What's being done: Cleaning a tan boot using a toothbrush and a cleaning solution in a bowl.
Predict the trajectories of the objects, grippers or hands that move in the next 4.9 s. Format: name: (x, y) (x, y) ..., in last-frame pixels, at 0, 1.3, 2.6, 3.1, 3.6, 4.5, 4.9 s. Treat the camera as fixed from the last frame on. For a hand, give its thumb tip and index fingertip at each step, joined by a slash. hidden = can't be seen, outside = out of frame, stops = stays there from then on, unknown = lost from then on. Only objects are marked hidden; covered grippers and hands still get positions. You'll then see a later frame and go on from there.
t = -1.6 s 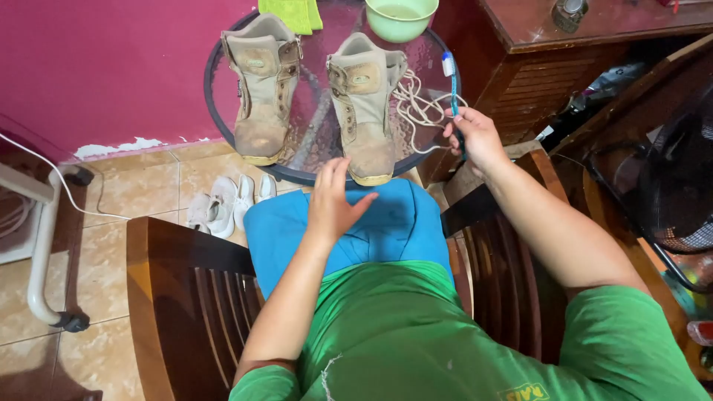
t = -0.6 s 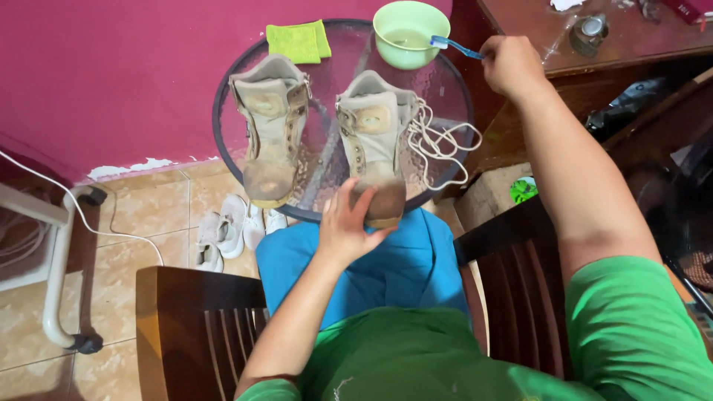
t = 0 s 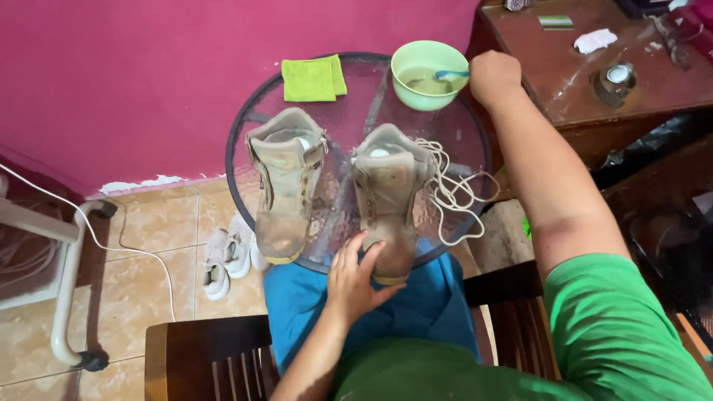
blue toothbrush: (457, 74) (464, 79) (422, 266) (432, 254) (416, 277) (426, 266) (417, 276)
tan boot: (389, 200) (387, 201) (389, 212) (390, 210) (389, 211) (389, 211) (375, 206)
left hand: (404, 283)/(382, 244) (404, 285)/(377, 243) (385, 287)/(356, 254) (385, 285)/(359, 251) (388, 285)/(363, 254) (398, 285)/(369, 253) (393, 281)/(367, 252)
right hand: (487, 75)/(480, 81) (494, 83)/(477, 86) (448, 284)/(447, 275) (451, 265)/(440, 255) (434, 284)/(426, 274) (440, 271)/(432, 261) (429, 284)/(422, 275)

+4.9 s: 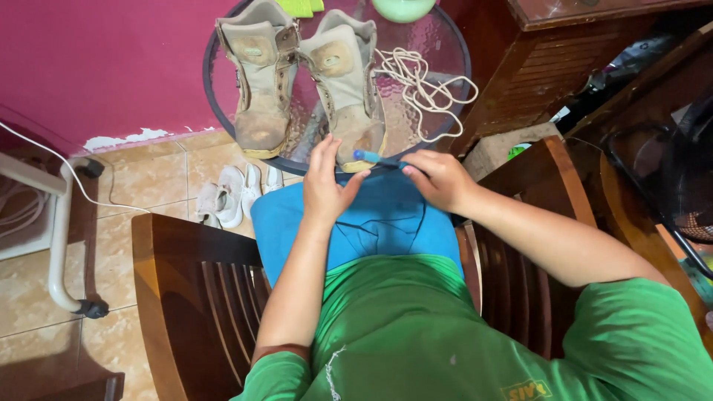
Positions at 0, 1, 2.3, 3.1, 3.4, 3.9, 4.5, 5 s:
blue toothbrush: (392, 163) (398, 159) (400, 166) (406, 166) (401, 174) (416, 155) (398, 169) (408, 141)
tan boot: (348, 91) (344, 101) (370, 104) stops
left hand: (370, 172)/(343, 142) (366, 178)/(339, 152) (379, 186)/(355, 153) (386, 185)/(357, 154) (383, 187)/(355, 153) stops
right hand: (403, 169)/(397, 162) (408, 165)/(405, 155) (415, 170)/(410, 161) (423, 169)/(421, 160) (416, 176)/(414, 166) (432, 158)/(430, 149) (415, 171)/(410, 163) (425, 145)/(420, 137)

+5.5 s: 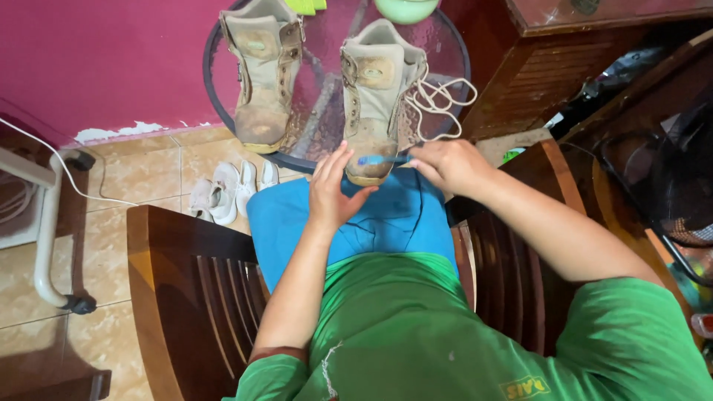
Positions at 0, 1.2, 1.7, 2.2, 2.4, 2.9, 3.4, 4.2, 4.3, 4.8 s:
blue toothbrush: (397, 159) (392, 157) (400, 137) (394, 152) (396, 142) (405, 138) (403, 167) (401, 153) (412, 133) (392, 163)
tan boot: (377, 104) (377, 103) (378, 101) (378, 105) (378, 104) (378, 104) (377, 103) (356, 99) stops
left hand: (378, 187)/(353, 150) (378, 188)/(351, 151) (378, 188)/(342, 146) (378, 187)/(341, 145) (379, 189)/(342, 146) (379, 188)/(350, 152) (378, 188)/(354, 151) (361, 179)/(337, 150) stops
right hand: (415, 164)/(410, 156) (406, 161)/(397, 157) (413, 148)/(408, 141) (408, 160)/(398, 152) (411, 150)/(404, 141) (422, 145)/(414, 136) (418, 169)/(410, 159) (409, 159)/(405, 152) (422, 143)/(415, 136) (407, 171)/(401, 162)

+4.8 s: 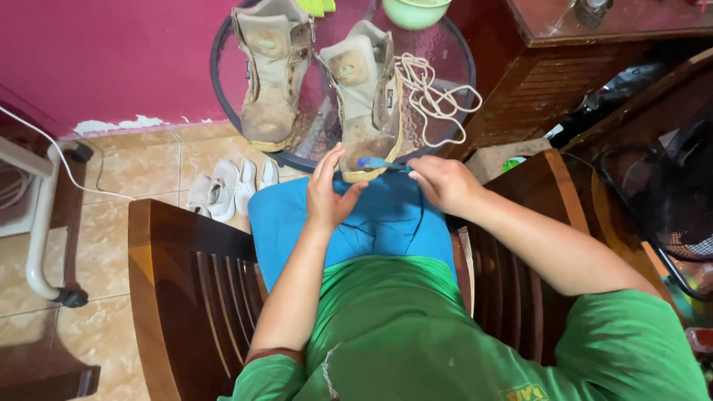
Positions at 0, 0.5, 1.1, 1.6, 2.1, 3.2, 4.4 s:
blue toothbrush: (397, 167) (421, 139) (403, 164) (428, 133) (407, 169) (404, 178) (412, 164)
tan boot: (363, 101) (369, 104) (366, 101) (373, 103) (381, 106) stops
left hand: (368, 180)/(344, 151) (374, 186)/(349, 154) (374, 183)/(348, 152) (378, 185)/(352, 152) (384, 190)/(360, 156) stops
right hand: (412, 176)/(406, 166) (432, 147)/(427, 139) (416, 171)/(411, 161) (439, 145)/(433, 136) (423, 171)/(415, 164) (421, 183)/(417, 170) (432, 171)/(433, 165)

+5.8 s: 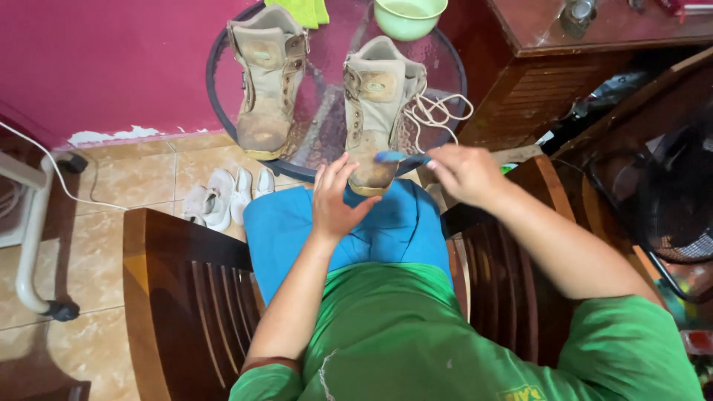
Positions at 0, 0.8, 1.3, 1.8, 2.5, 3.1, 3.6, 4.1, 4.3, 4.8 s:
blue toothbrush: (414, 158) (404, 154) (406, 160) (403, 174) (467, 61) outside (424, 9) (438, 9) (435, 10) (397, 110)
tan boot: (378, 116) (379, 116) (375, 115) (364, 111) (358, 98) stops
left hand: (382, 199)/(358, 165) (380, 200)/(356, 166) (379, 197)/(353, 163) (371, 192)/(345, 161) (366, 177)/(340, 147) (365, 176)/(338, 141) (363, 173)/(338, 142) (364, 177)/(337, 144) stops
right hand: (431, 164)/(425, 158) (417, 160)/(412, 152) (418, 165)/(410, 157) (413, 176)/(406, 168) (481, 78)/(477, 66) outside/(453, 2) (448, 6)/(445, 15) (464, 11)/(452, 22) (462, 25)/(447, 28) (426, 117)/(414, 118)

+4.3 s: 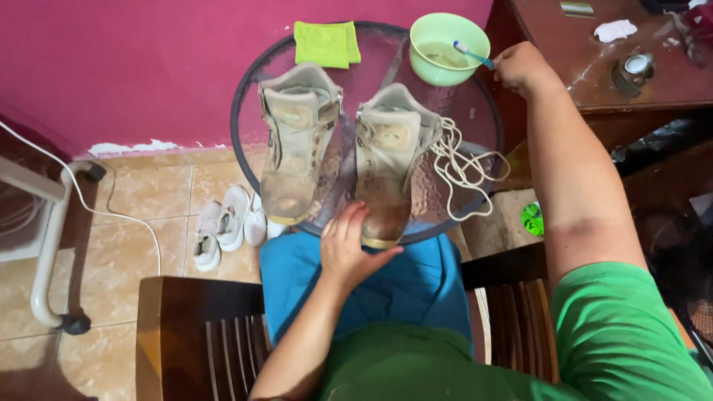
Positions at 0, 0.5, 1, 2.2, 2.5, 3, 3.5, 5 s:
blue toothbrush: (480, 58) (437, 179) (427, 239) (428, 212) (425, 217) (421, 227) (420, 242) (421, 239)
tan boot: (390, 166) (393, 167) (400, 176) (404, 178) (404, 179) (403, 179) (403, 179) (386, 175)
left hand: (402, 248)/(365, 209) (400, 248)/(371, 215) (399, 257)/(373, 222) (396, 258)/(372, 221) (395, 260)/(371, 222) stops
right hand: (509, 76)/(491, 78) (468, 190)/(455, 189) (447, 250)/(437, 237) (445, 219)/(434, 208) (441, 225)/(430, 215) (437, 237)/(426, 223) (437, 248)/(426, 239) (431, 245)/(423, 235)

